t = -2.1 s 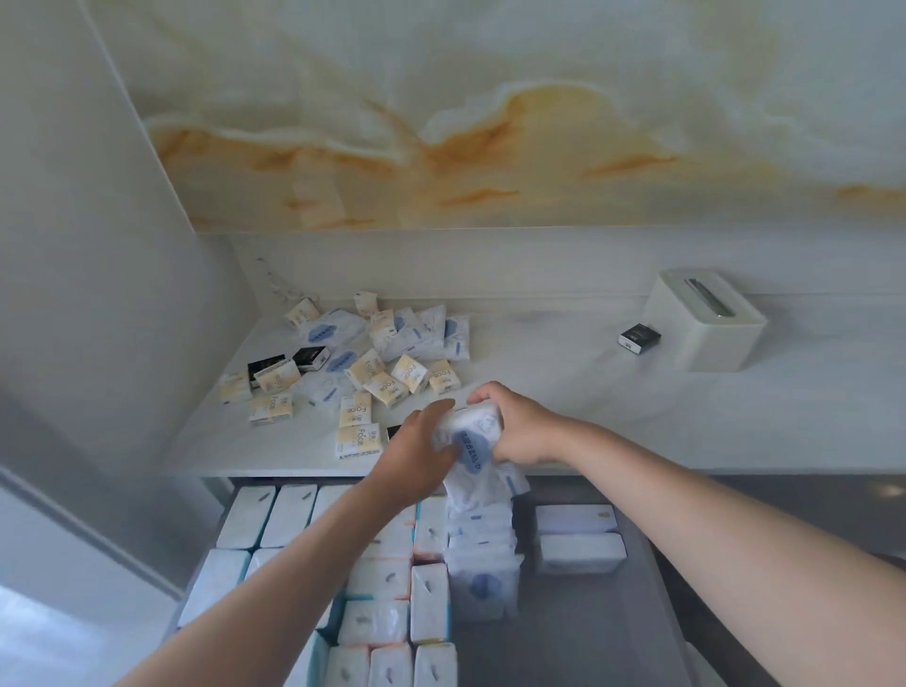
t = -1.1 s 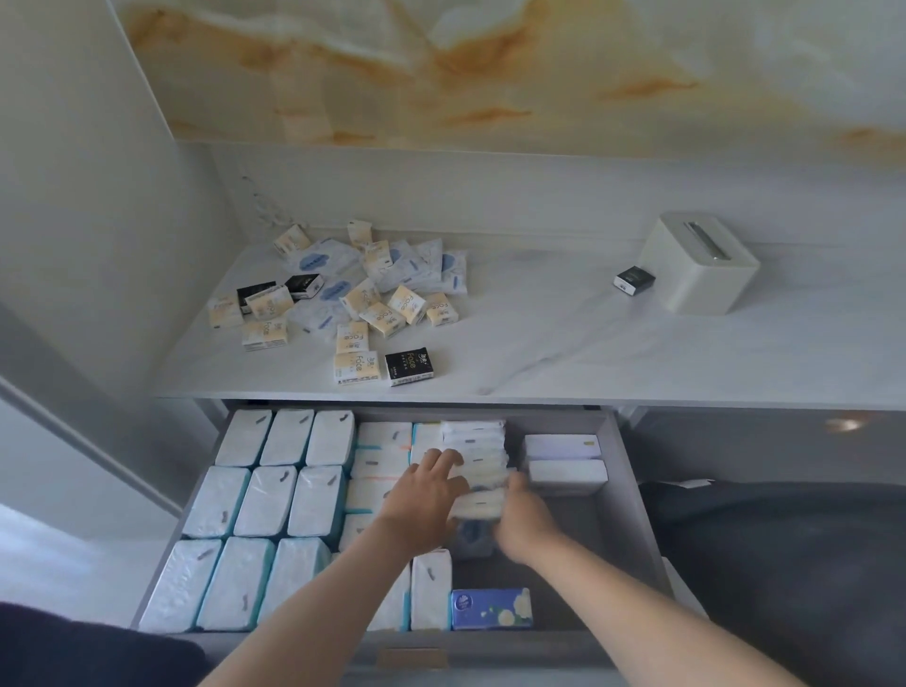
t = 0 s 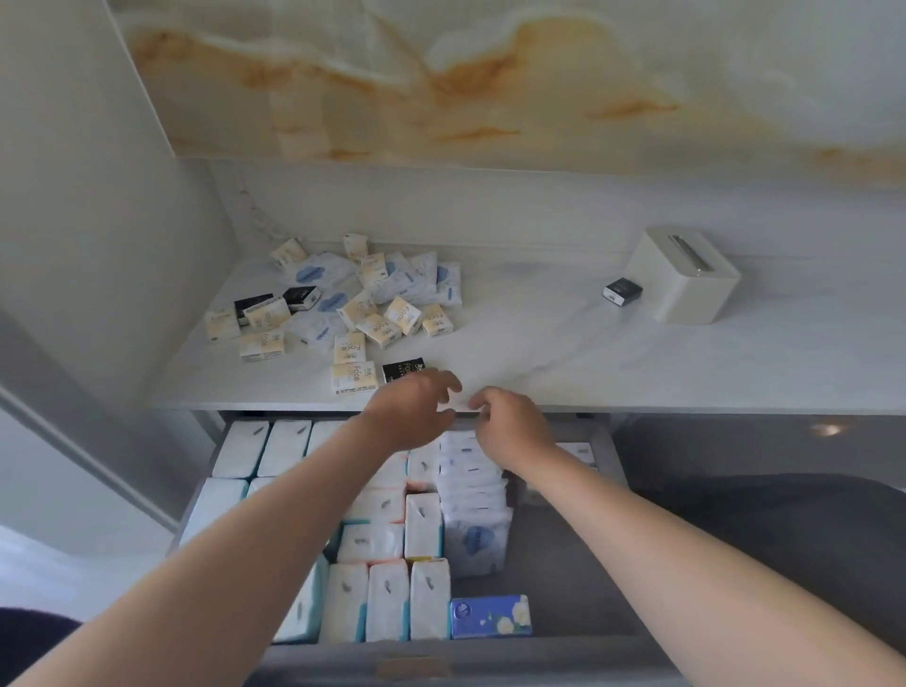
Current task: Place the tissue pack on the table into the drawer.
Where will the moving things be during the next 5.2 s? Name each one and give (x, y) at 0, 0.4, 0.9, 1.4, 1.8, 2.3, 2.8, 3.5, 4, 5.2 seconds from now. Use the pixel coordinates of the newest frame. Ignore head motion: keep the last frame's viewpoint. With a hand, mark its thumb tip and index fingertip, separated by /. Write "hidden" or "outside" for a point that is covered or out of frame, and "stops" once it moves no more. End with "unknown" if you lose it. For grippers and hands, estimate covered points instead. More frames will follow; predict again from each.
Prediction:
white tissue pack with blue label: (422, 275) (422, 275) (422, 275) (448, 277) (454, 285) (393, 375) (477, 447) (494, 548) (486, 555) (486, 559)
white tissue pack with blue label: (449, 283) (449, 283) (423, 267) (468, 255) (496, 274) (512, 355) (513, 448) (494, 528) (490, 530) (476, 526)
left hand: (450, 407)/(459, 385) (388, 316)/(390, 289) (401, 301)/(393, 279) (404, 308)/(394, 287) (434, 267)/(390, 247) (375, 364)/(365, 354) (454, 416)/(457, 402) (482, 537)/(482, 505) (460, 536)/(476, 505) (353, 348)/(365, 323)
right hand: (488, 412)/(473, 402) (446, 320)/(439, 309) (410, 273)/(445, 281) (452, 266)/(472, 258) (473, 291)/(477, 274) (517, 344)/(512, 339) (486, 440)/(507, 416) (511, 545)/(509, 528) (504, 560)/(507, 521) (415, 343)/(397, 337)

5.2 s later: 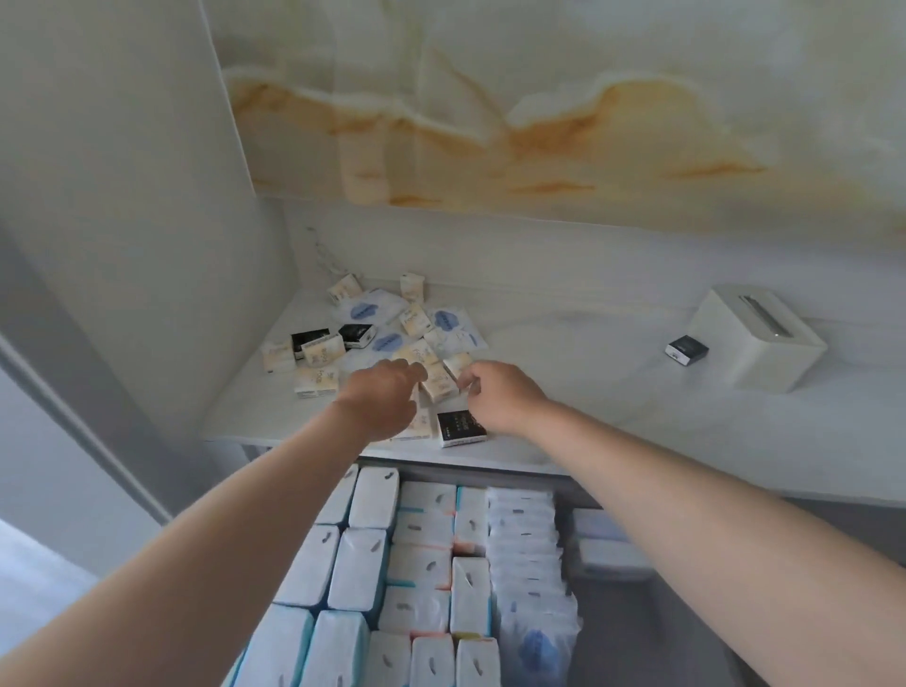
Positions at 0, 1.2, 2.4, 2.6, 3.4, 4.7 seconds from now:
white tissue pack with blue label: (379, 348) (362, 332) (531, 485) (557, 533) (637, 621) (556, 661)
white tissue pack with blue label: (453, 329) (440, 295) (521, 450) (540, 491) (604, 596) (535, 631)
left hand: (412, 395)/(425, 370) (343, 326)/(346, 327) (531, 478)/(509, 439) (547, 524)/(525, 494) (538, 641)/(530, 564) (539, 643)/(540, 555)
right hand: (477, 396)/(457, 386) (457, 298)/(452, 291) (545, 486)/(550, 446) (553, 522)/(585, 414) (619, 616)/(614, 577) (563, 655)/(533, 607)

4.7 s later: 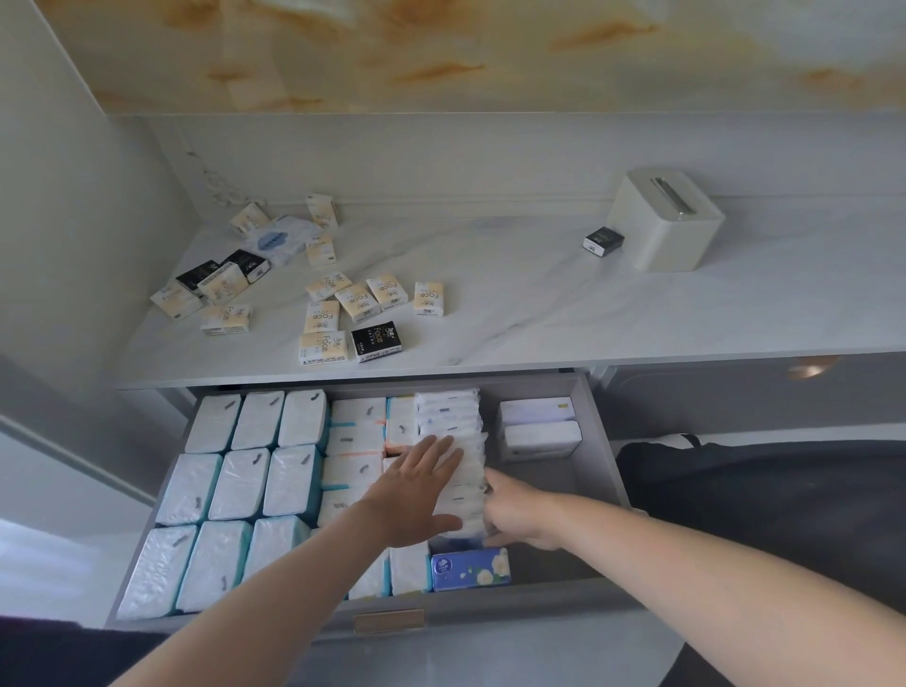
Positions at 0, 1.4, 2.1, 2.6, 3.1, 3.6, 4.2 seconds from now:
white tissue pack with blue label: (280, 239) (280, 239) (280, 249) (261, 219) (353, 249) (420, 377) (506, 462)
left hand: (461, 514)/(460, 443) (249, 281)/(243, 248) (248, 277)/(246, 262) (265, 212)/(237, 217) (332, 241)/(341, 223) (411, 380)/(413, 366) (455, 528)/(450, 486)
right hand: (480, 519)/(457, 487) (285, 264)/(282, 239) (286, 264)/(289, 264) (279, 240)/(279, 244) (352, 263)/(363, 197) (423, 377)/(413, 319) (529, 440)/(519, 438)

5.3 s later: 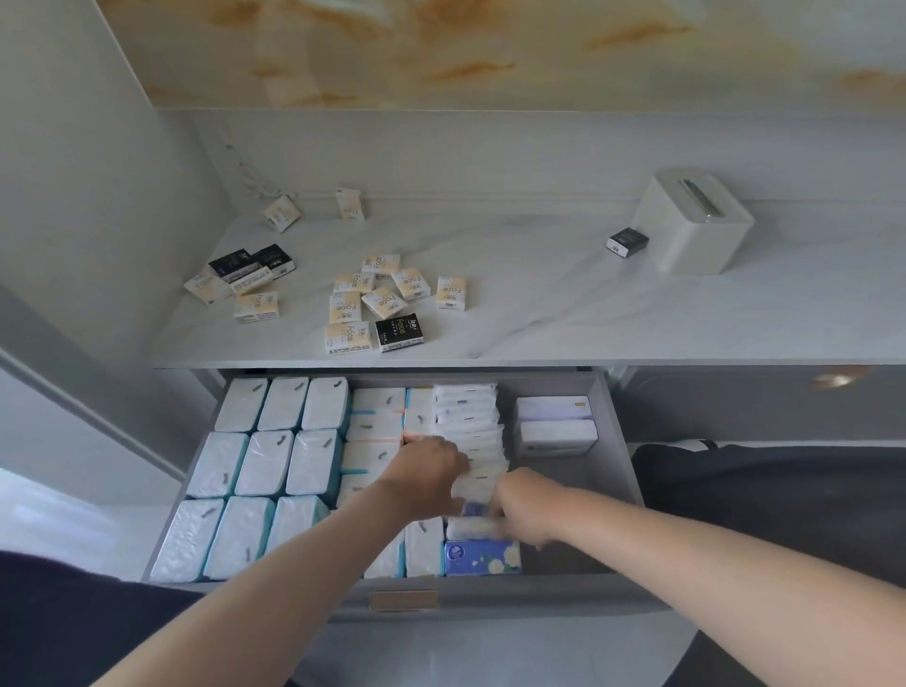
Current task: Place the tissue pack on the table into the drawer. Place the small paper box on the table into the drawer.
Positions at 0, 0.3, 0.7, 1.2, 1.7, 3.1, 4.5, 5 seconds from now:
small cream and yellow paper box: (347, 337) (347, 337) (347, 337) (347, 337) (355, 337) (363, 463) (341, 550) (341, 550)
small cream and yellow paper box: (384, 302) (384, 302) (384, 302) (384, 302) (384, 302) (399, 423) (381, 549) (381, 549)
small cream and yellow paper box: (345, 306) (345, 306) (345, 306) (345, 306) (345, 306) (345, 306) (345, 306) (380, 318)
small black paper box: (399, 331) (399, 331) (399, 331) (399, 331) (395, 332) (491, 313) stops
left hand: (462, 494)/(464, 461) (462, 506)/(462, 470) (485, 515)/(484, 452) (477, 497)/(477, 444) (342, 352)/(355, 324) (363, 487)/(366, 430) (356, 341)/(355, 307) (365, 335)/(380, 308)
right hand: (501, 526)/(512, 533) (511, 497)/(517, 505) (491, 520)/(479, 478) (496, 486)/(494, 452) (419, 361)/(391, 323) (413, 438)/(382, 405) (416, 345)/(404, 319) (466, 326)/(456, 290)

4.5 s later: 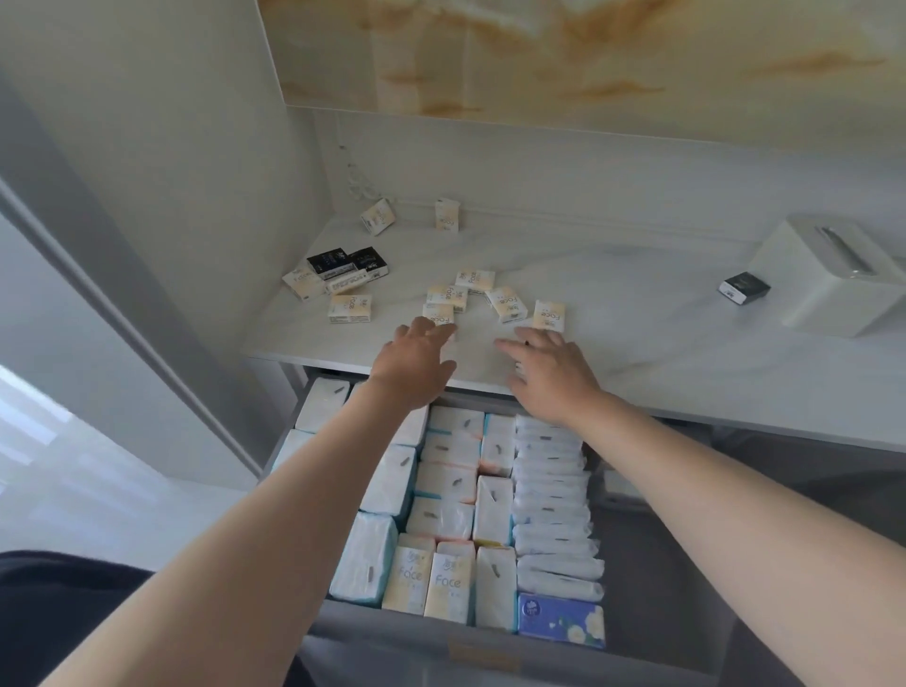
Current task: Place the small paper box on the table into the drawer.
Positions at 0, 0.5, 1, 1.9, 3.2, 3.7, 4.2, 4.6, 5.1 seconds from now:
small cream and yellow paper box: (439, 314) (473, 337) (454, 335) (437, 467) (421, 522) stops
small cream and yellow paper box: (548, 316) (545, 316) (519, 340) (467, 457) (459, 528) stops
small cream and yellow paper box: (447, 296) (447, 296) (447, 296) (447, 296) (447, 296) (455, 298) (453, 321) (450, 348) (446, 451)
small cream and yellow paper box: (507, 305) (507, 305) (507, 305) (507, 305) (507, 305) (498, 306) (504, 340) (496, 357) (480, 453)
left hand: (450, 361)/(452, 324) (456, 354)/(474, 327) (464, 342)/(440, 303) (435, 496)/(449, 439) (453, 367)/(461, 346) (447, 324)/(451, 287) (460, 325)/(445, 313) (445, 364)/(447, 335) (436, 468)/(447, 450)
right hand: (512, 374)/(499, 343) (562, 359)/(555, 318) (531, 358)/(517, 321) (470, 481)/(455, 419) (505, 375)/(491, 360) (507, 348)/(499, 307) (511, 356)/(499, 309) (492, 374)/(495, 330) (482, 474)/(481, 438)

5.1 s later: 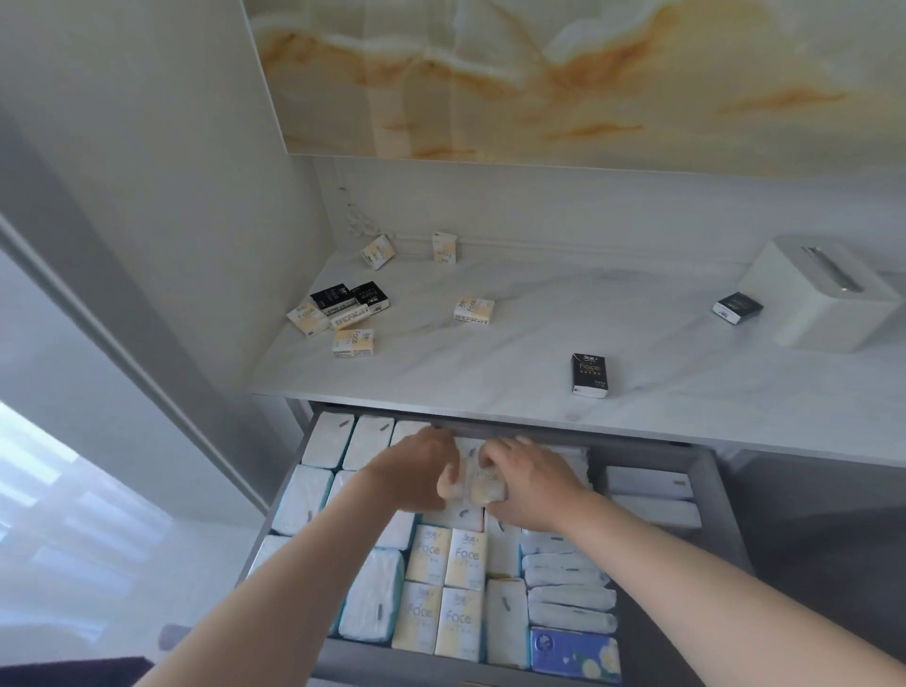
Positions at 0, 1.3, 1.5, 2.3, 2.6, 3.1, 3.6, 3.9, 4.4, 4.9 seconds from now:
small cream and yellow paper box: (452, 482) (439, 504) stops
small cream and yellow paper box: (486, 482) (473, 507) stops
small cream and yellow paper box: (353, 341) (355, 336) (372, 342) (432, 390) (439, 425) (460, 461) (447, 462) (442, 460) hidden hidden
small cream and yellow paper box: (474, 309) (474, 309) (468, 308) (465, 380) (474, 418) (483, 456) (472, 463) hidden hidden hidden
small cream and yellow paper box: (307, 317) (307, 317) (307, 317) (307, 317) (307, 317) (307, 317) (307, 317) (307, 317) (303, 316) (324, 333)
small cream and yellow paper box: (350, 316) (350, 316) (350, 316) (350, 316) (350, 316) (350, 316) (350, 316) (350, 316) (336, 323) (383, 340)
left hand: (442, 498)/(452, 480) (366, 369)/(364, 332) (384, 365)/(391, 333) (437, 408)/(431, 366) (441, 445)/(441, 407) (456, 471)/(466, 448) (442, 467)/(457, 454) (423, 426)/(434, 421) (313, 358)/(304, 322) (329, 353)/(327, 332)
right hand: (488, 504)/(485, 467) (485, 372)/(480, 330) (483, 364)/(475, 311) (483, 392)/(470, 366) (480, 439)/(477, 406) (490, 476)/(491, 458) (485, 475)/(468, 457) (452, 431)/(439, 431) (390, 364)/(356, 323) (414, 354)/(396, 338)

